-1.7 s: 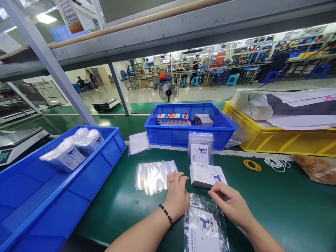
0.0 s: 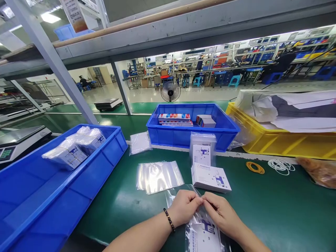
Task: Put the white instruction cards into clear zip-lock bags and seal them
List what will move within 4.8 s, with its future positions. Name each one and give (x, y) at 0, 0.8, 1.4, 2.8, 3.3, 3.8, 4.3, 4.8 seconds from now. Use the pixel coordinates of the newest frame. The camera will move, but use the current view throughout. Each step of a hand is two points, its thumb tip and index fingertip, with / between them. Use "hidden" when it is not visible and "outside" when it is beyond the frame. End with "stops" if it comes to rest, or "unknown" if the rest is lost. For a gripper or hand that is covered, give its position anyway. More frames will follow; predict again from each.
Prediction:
clear zip-lock bag: (188, 206) (206, 226) (207, 228) (208, 232) (208, 239) (207, 231) stops
white instruction card: (211, 176) (211, 176) (210, 176) (206, 183) (216, 199) (206, 236) stops
left hand: (201, 199)/(197, 209) (199, 199)/(202, 198) (203, 208)/(199, 209) (202, 193)/(200, 202) (206, 213)/(206, 214) (209, 207)/(203, 198) (202, 203)/(199, 204) (200, 201)/(201, 203)
right hand: (202, 199)/(205, 211) (208, 199)/(207, 208) (220, 183)/(217, 181) (217, 184)/(216, 176) (225, 184)/(223, 183) (209, 206)/(216, 216) (205, 200)/(212, 208) (205, 202)/(211, 211)

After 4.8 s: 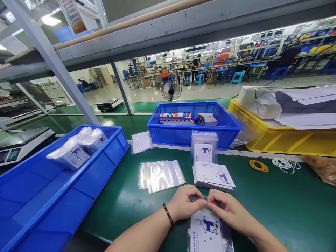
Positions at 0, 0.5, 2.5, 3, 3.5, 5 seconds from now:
clear zip-lock bag: hidden (175, 173) hidden hidden (197, 202) (210, 209)
white instruction card: (214, 174) (214, 174) (214, 174) (214, 174) (214, 174) (225, 171)
left hand: (202, 200)/(203, 202) (178, 188)/(183, 179) unknown
right hand: (206, 201)/(213, 209) (212, 191)/(215, 199) unknown

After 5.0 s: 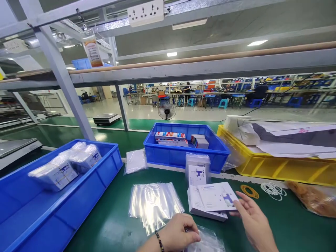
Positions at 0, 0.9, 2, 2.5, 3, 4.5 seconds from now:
clear zip-lock bag: (206, 242) outside hidden (198, 233) (198, 233) hidden
white instruction card: (218, 197) outside hidden hidden outside hidden
clear zip-lock bag: hidden hidden hidden (168, 200) (169, 199) (188, 237)
left hand: (200, 240)/(199, 241) (204, 235)/(202, 240) (202, 232)/(199, 230) (180, 223)/(183, 200) (176, 217)/(178, 203) (202, 229)/(191, 236)
right hand: (229, 198)/(233, 192) (209, 235)/(211, 245) unknown

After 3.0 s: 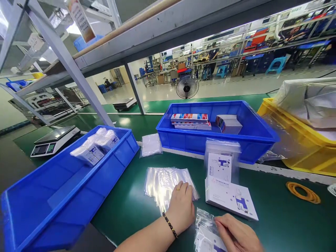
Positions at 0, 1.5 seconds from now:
clear zip-lock bag: (184, 185) (201, 227)
left hand: (190, 203)/(194, 190) (218, 228)/(205, 226)

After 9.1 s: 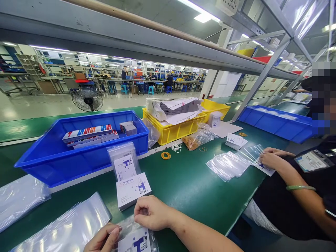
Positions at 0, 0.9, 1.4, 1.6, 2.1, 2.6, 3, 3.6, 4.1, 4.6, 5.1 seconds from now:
clear zip-lock bag: hidden hidden (81, 225) (84, 224) (94, 219) (126, 249) outside outside outside (129, 245) (135, 235)
right hand: (136, 220)/(136, 221) (138, 212)/(137, 215) (138, 201)/(137, 209) (135, 204)/(136, 210) (133, 212)/(133, 219) (135, 217)/(118, 212) (125, 232)/(131, 232) (123, 251)/outside (125, 231)/(138, 237) (132, 224)/(128, 232) (137, 229)/(145, 224)

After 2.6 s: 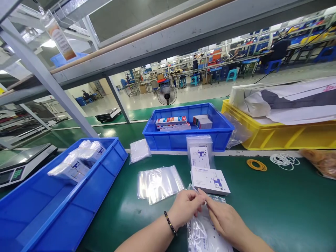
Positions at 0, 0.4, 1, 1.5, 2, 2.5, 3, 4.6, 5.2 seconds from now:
clear zip-lock bag: (202, 223) (201, 226) (200, 227) (204, 225) (206, 221) (211, 219) (212, 221) (209, 230) (209, 232)
white instruction card: (210, 179) (210, 179) (210, 179) (210, 179) (210, 179) (210, 179) (207, 178) (210, 237) (209, 237)
left hand: (204, 196)/(201, 207) (203, 201)/(200, 210) (212, 217)/(204, 227) (210, 210)/(200, 222) (196, 199)/(197, 202) (195, 203)/(188, 209) (203, 210)/(195, 213) (204, 203)/(198, 206) (203, 206)/(200, 208)
right hand: (211, 205)/(194, 190) (201, 209)/(206, 214) (205, 222)/(211, 238) (206, 209)/(215, 224) (210, 208)/(204, 212) (212, 216)/(222, 219) (219, 185)/(214, 176) (210, 208)/(205, 200) (204, 203)/(211, 212)

